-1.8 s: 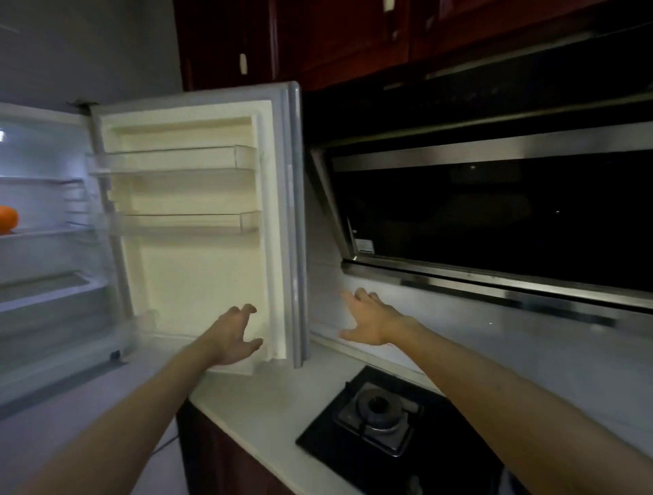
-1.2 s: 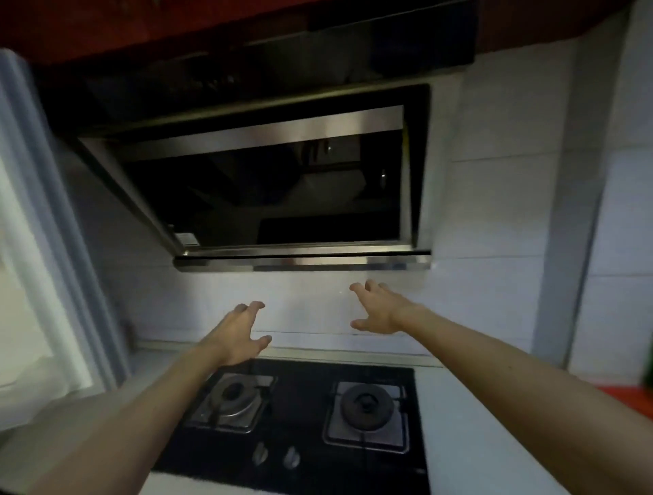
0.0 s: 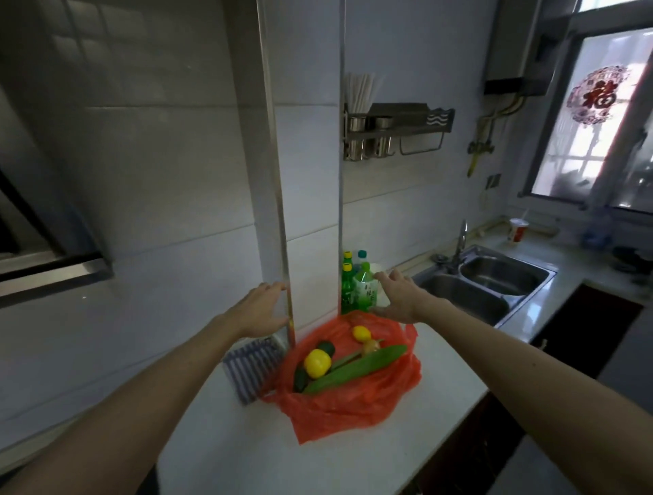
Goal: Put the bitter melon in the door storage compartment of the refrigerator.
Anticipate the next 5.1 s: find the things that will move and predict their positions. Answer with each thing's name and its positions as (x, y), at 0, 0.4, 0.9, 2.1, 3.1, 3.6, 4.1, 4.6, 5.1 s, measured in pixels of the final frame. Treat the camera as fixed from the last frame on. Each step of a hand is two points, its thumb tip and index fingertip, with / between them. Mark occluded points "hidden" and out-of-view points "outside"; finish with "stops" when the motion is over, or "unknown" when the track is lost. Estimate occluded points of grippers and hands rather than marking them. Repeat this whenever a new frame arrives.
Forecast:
green bitter melon: (356, 368) (356, 368) (356, 368) (361, 368) (356, 335) (344, 317) (289, 315) (193, 326) (104, 436)
long thin green pepper: (347, 359) (347, 359) (347, 359) (345, 357) (344, 327) (339, 295) (301, 285) (235, 275) (193, 320)
left hand: (290, 316)/(286, 284) (316, 324)/(309, 299) (339, 334)/(334, 317) (359, 376)/(355, 365) (357, 341)/(352, 336) (339, 324)/(337, 308) (280, 323)/(278, 301) (182, 340)/(173, 313) (93, 467)/(68, 430)
right hand: (370, 309)/(376, 269) (372, 323)/(379, 289) (371, 324)/(374, 300) (343, 362)/(338, 355) (346, 326)/(342, 326) (342, 297)/(337, 295) (303, 287)/(295, 284) (233, 280)/(222, 275) (193, 326)/(177, 323)

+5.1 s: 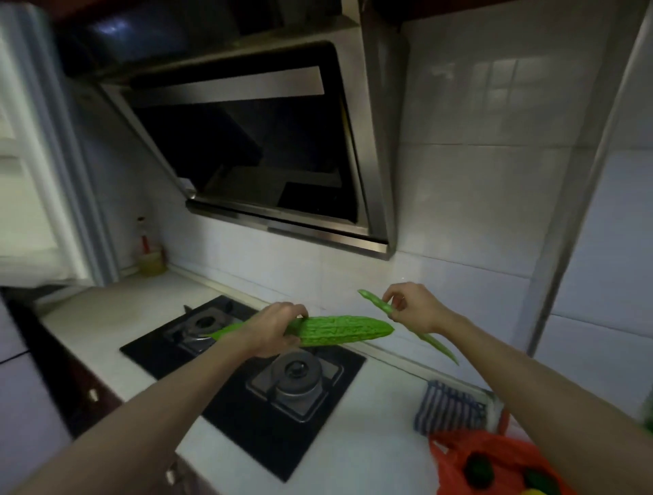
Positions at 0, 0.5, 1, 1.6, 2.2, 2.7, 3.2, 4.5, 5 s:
green bitter melon: (312, 331) (125, 375) outside outside outside outside outside outside outside
long thin green pepper: (392, 311) (267, 326) (110, 331) outside outside outside outside outside outside
left hand: (300, 339)/(306, 315) (125, 380)/(132, 346) outside outside outside outside outside outside outside
right hand: (391, 316)/(385, 307) (266, 329)/(258, 321) (112, 334)/(97, 331) outside outside outside outside outside outside

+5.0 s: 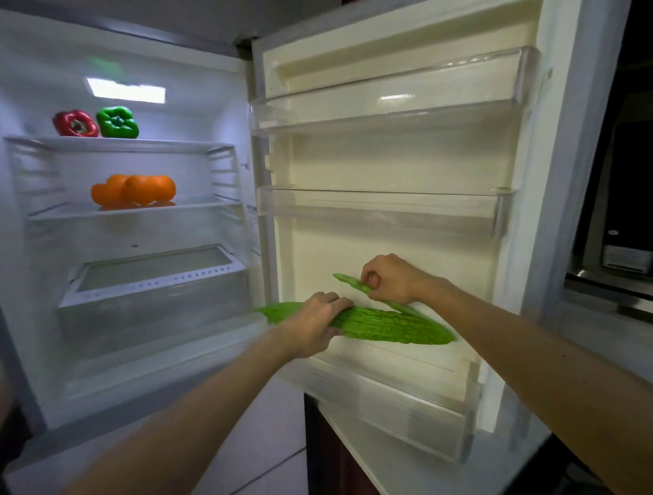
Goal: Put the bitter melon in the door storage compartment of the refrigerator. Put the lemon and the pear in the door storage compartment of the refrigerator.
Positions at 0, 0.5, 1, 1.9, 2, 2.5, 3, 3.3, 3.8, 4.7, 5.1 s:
green bitter melon: (357, 322) (361, 342) (338, 361) (311, 385) (311, 385) (311, 385) (311, 385) (311, 385) hidden hidden hidden
long thin green pepper: (388, 301) (391, 320) (377, 343) hidden hidden hidden hidden hidden hidden hidden hidden
left hand: (341, 328)/(350, 303) (357, 351)/(371, 326) (346, 362)/(361, 358) (325, 357)/(333, 342) (326, 352)/(332, 335) (338, 351)/(348, 325) (442, 386)/(450, 352) outside/(614, 439) unknown
right hand: (370, 292)/(362, 285) (361, 307)/(355, 299) (383, 343)/(379, 336) (372, 358)/(371, 347) (370, 356)/(372, 346) (389, 354)/(400, 335) (502, 412)/(511, 378) outside unknown

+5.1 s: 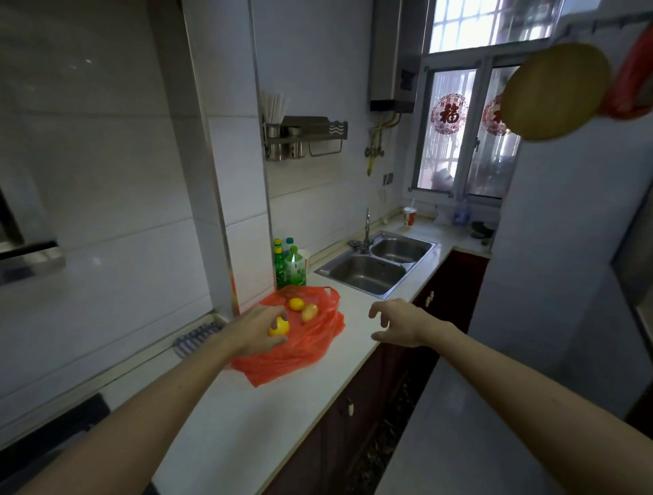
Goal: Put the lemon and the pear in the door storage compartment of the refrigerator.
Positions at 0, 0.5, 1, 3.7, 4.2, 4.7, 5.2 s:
large round yellow lemon: (280, 327) (280, 327) (280, 327) (238, 324) (204, 407) outside hidden
yellow-brown pear: (309, 312) (309, 312) (309, 312) (277, 293) (238, 330) (216, 459) outside
left hand: (288, 336)/(289, 318) (308, 309)/(306, 297) (310, 304)/(306, 294) (255, 319)/(235, 306) (233, 390)/(192, 374) outside unknown
right hand: (369, 333)/(369, 314) (374, 299)/(371, 284) (372, 288)/(367, 277) (283, 297)/(266, 294) (248, 336)/(220, 335) (229, 461)/(169, 480) outside

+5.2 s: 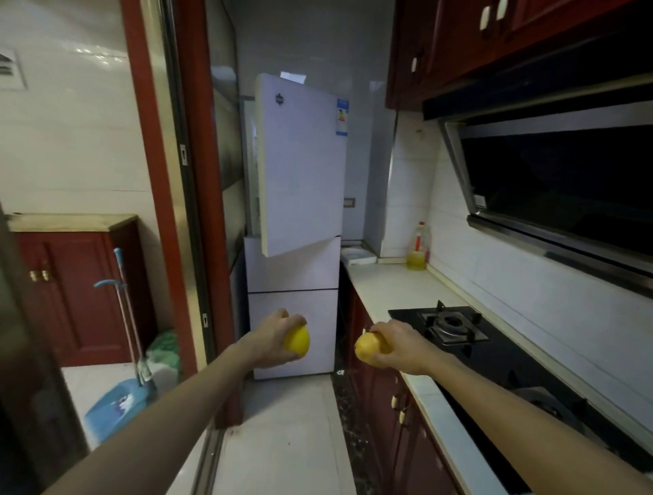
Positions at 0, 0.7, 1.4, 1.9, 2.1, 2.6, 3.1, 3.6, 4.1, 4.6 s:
large round yellow lemon: (297, 341) (246, 308) (260, 284) (258, 268) (254, 260) (238, 251) (229, 238) (217, 231) stops
yellow-brown pear: (370, 347) (303, 303) (310, 280) (304, 271) (297, 262) (274, 249) (254, 236) (241, 229) (234, 228) (234, 229)
upper refrigerator door: (302, 165) (302, 165) (302, 165) (302, 165) (302, 165) (302, 165) (302, 165) (302, 165) (282, 169) (285, 169)
left hand: (300, 354)/(304, 319) (251, 318)/(250, 289) (267, 291)/(263, 268) (263, 273)/(260, 253) (258, 265)/(256, 246) (241, 256)/(240, 239) (233, 243)/(231, 227) (221, 235)/(218, 221) stops
right hand: (367, 356)/(369, 329) (303, 310)/(301, 293) (311, 286)/(307, 274) (304, 275)/(301, 264) (297, 265)/(295, 256) (273, 253)/(272, 245) (253, 238)/(251, 232) (241, 231)/(240, 227) stops

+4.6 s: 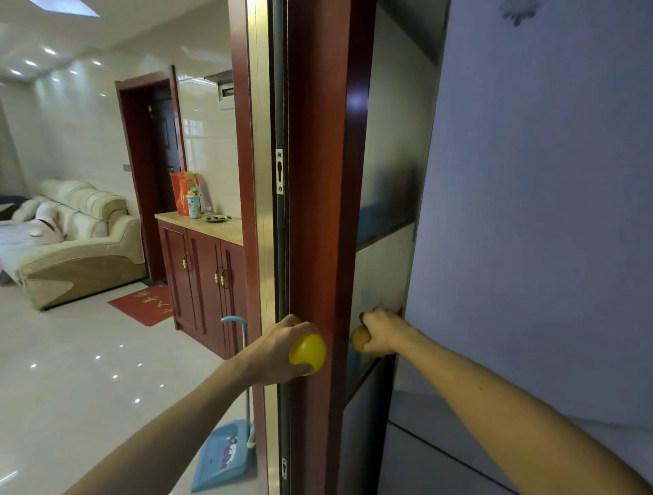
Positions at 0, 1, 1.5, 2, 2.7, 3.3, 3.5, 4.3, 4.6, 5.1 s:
large round yellow lemon: (308, 352) (298, 415) (431, 483) outside outside outside outside outside outside outside
yellow-brown pear: (361, 339) (410, 464) outside outside outside outside outside outside outside outside
upper refrigerator door: (536, 209) outside outside outside outside stops
left hand: (313, 369)/(320, 325) (300, 441)/(324, 379) outside/(460, 441) outside outside outside outside outside unknown
right hand: (365, 344)/(369, 333) (402, 485)/(417, 445) outside outside outside outside outside outside outside outside

